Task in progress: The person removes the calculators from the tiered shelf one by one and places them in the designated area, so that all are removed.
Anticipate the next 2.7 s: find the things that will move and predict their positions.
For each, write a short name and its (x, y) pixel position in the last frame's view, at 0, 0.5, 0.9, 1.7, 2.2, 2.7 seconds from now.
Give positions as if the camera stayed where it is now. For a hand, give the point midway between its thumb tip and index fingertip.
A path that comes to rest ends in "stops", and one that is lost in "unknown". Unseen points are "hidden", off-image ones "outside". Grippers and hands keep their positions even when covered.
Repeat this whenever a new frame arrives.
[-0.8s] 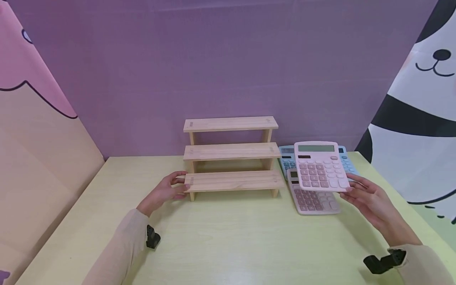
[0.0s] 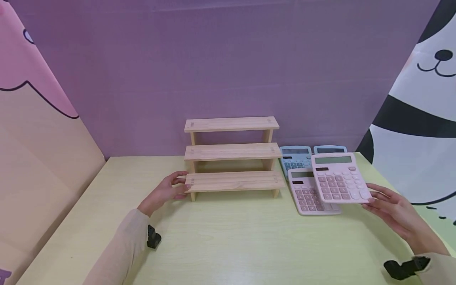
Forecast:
pink calculator: (340, 178) (350, 183) (358, 187) (359, 191) stops

